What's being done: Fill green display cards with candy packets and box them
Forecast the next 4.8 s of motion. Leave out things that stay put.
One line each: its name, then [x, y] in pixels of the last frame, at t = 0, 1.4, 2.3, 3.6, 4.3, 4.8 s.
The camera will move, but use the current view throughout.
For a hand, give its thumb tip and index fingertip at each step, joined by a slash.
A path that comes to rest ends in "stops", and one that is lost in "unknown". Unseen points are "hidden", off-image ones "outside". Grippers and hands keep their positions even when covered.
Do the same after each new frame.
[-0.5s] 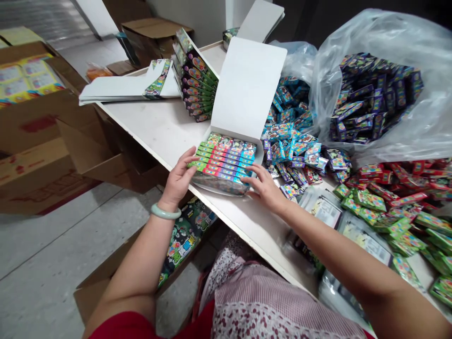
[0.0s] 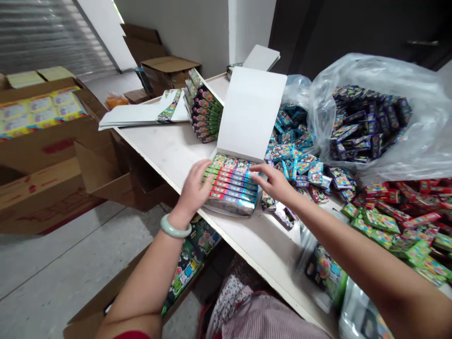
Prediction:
display box with white lid: [234, 169] [236, 166] [237, 168] [237, 169] [255, 170] [255, 170]
filled multicolor candy card: [234, 164] [233, 166] [236, 167] [240, 160] [256, 163] [256, 163]
green and black display card: [323, 264] [323, 264] [323, 264] [323, 264] [331, 257] [328, 247]
left hand: [215, 178]/[216, 165] [234, 180]/[233, 175] [236, 183]/[234, 176] [235, 181]/[236, 171] [333, 256]/[323, 243] [337, 235]/[330, 226]
right hand: [250, 180]/[245, 173] [230, 173]/[236, 166] [242, 173]/[238, 166] [256, 180]/[252, 167] [378, 267]/[369, 256] [356, 224]/[353, 213]

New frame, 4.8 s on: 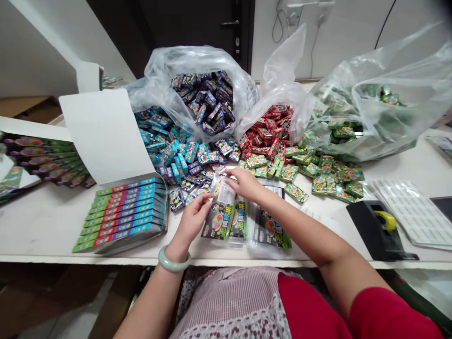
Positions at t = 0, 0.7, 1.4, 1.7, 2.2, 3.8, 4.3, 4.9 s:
green and black display card: [220, 212] [216, 204] [213, 207] [225, 225] [230, 247] [231, 249] [231, 238] [241, 239]
left hand: [212, 202]/[213, 196] [204, 212]/[208, 201] [205, 200]/[210, 199] [207, 203]/[202, 190] [207, 217]/[211, 211] [213, 223]/[217, 220] [219, 209]/[214, 204] [229, 209]/[226, 204]
right hand: [226, 183]/[222, 176] [220, 196]/[219, 198] [219, 208]/[227, 208] [231, 222]/[233, 212] [239, 215]/[237, 209] [238, 217]/[236, 216] [318, 202]/[314, 200] [319, 206]/[321, 210]

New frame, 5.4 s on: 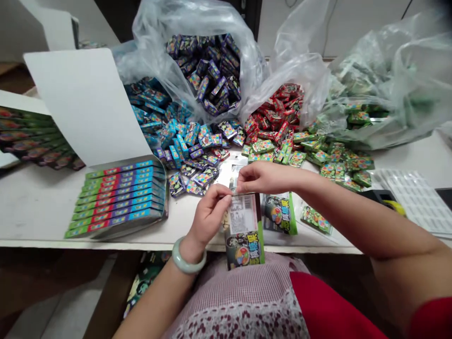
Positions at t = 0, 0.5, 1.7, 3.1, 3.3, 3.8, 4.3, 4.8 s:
green and black display card: [244, 231] [241, 231] [255, 199] [240, 192] [236, 193] [225, 190] [221, 193] [225, 198]
red candy packet: hidden hidden hidden hidden hidden [284, 132] [288, 163] [270, 188]
left hand: [229, 198]/[231, 199] [234, 200]/[228, 196] [239, 211]/[238, 183] [235, 210]/[231, 179] [232, 208]/[227, 178] [225, 203]/[217, 175] [224, 207]/[213, 177] [226, 214]/[219, 184]
right hand: [239, 190]/[244, 194] [236, 192]/[240, 193] [298, 173]/[297, 159] [259, 207]/[250, 172] [261, 179]/[255, 163] [278, 131]/[284, 124] [280, 156]/[280, 155] [278, 199]/[269, 174]

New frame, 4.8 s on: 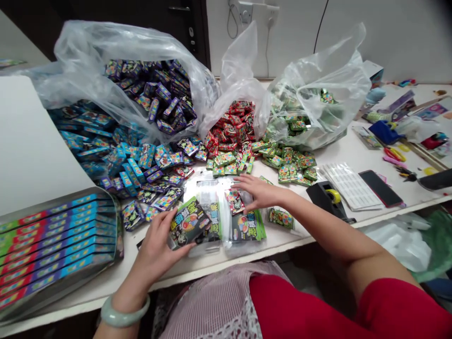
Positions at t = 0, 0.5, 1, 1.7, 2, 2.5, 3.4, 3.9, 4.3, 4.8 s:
green and black display card: [189, 222] [196, 226] [191, 223] [164, 253] [156, 252] [174, 231] [164, 235] [156, 236] [157, 238] [144, 244]
red candy packet: [234, 202] [222, 216] [206, 213] hidden hidden hidden hidden hidden hidden hidden
purple candy packet: hidden hidden hidden [150, 203] [164, 194] [198, 205] hidden hidden hidden hidden
blue candy packet: hidden hidden hidden hidden hidden hidden [159, 161] [183, 154] [189, 194] [174, 201]
left hand: [192, 240]/[179, 209] [195, 245]/[188, 210] [194, 244]/[181, 210] [169, 273]/[148, 239] [162, 274]/[139, 241] [180, 249]/[158, 218] [169, 253]/[142, 224] [166, 249]/[137, 223] [168, 251]/[141, 224] [158, 257]/[126, 233]
right hand: [243, 210]/[232, 188] [236, 222]/[210, 205] [211, 225]/[194, 195] [166, 205]/[150, 210] [163, 193]/[160, 186] [200, 198]/[200, 190] [164, 163]/[166, 156] [187, 167]/[184, 159] [201, 197]/[192, 179] [170, 209]/[180, 193]

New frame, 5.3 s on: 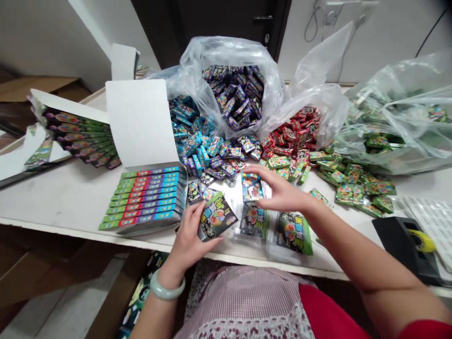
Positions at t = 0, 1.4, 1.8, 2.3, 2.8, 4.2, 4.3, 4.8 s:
green and black display card: [215, 217] [252, 240] [251, 243] [247, 249] [244, 251] [249, 233] [252, 234] [256, 244]
left hand: [219, 235]/[206, 202] [244, 223]/[230, 200] [239, 229]/[229, 206] [233, 220]/[232, 218] [226, 223]/[229, 225] [235, 204]/[232, 201] [239, 206]/[235, 201] [243, 213]/[242, 213]
right hand: [256, 200]/[240, 176] [265, 208]/[273, 192] [262, 212]/[260, 204] [254, 220]/[258, 220] [248, 222]/[250, 223] [344, 219]/[343, 221] [347, 218]/[348, 221] [251, 207]/[254, 210]

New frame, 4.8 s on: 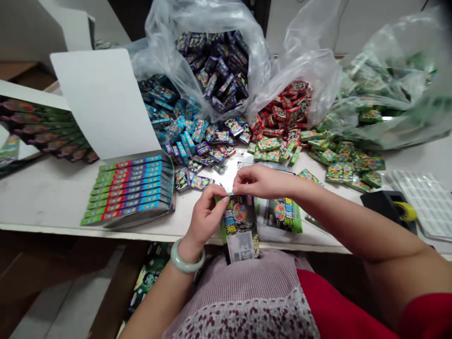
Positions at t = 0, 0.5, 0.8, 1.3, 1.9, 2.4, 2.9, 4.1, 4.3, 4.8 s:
green and black display card: [240, 228] [239, 226] [241, 229] [187, 178] [116, 145] [112, 149] [112, 149] [132, 161] [127, 158] [127, 158]
left hand: [227, 199]/[226, 198] [229, 198]/[223, 198] [233, 207]/[225, 197] [192, 229]/[193, 219] [112, 174]/[119, 177] [116, 180]/[122, 177] [119, 174]/[125, 176] [85, 187]/[86, 181] [108, 192]/[104, 181] [235, 194]/[227, 192]
right hand: [234, 191]/[239, 194] [231, 190]/[235, 193] [233, 196]/[235, 199] [194, 183]/[195, 181] [124, 150]/[115, 142] [123, 154]/[111, 145] [123, 157]/[113, 148] [136, 190]/[127, 176] [208, 164]/[203, 161] [240, 183]/[240, 160]

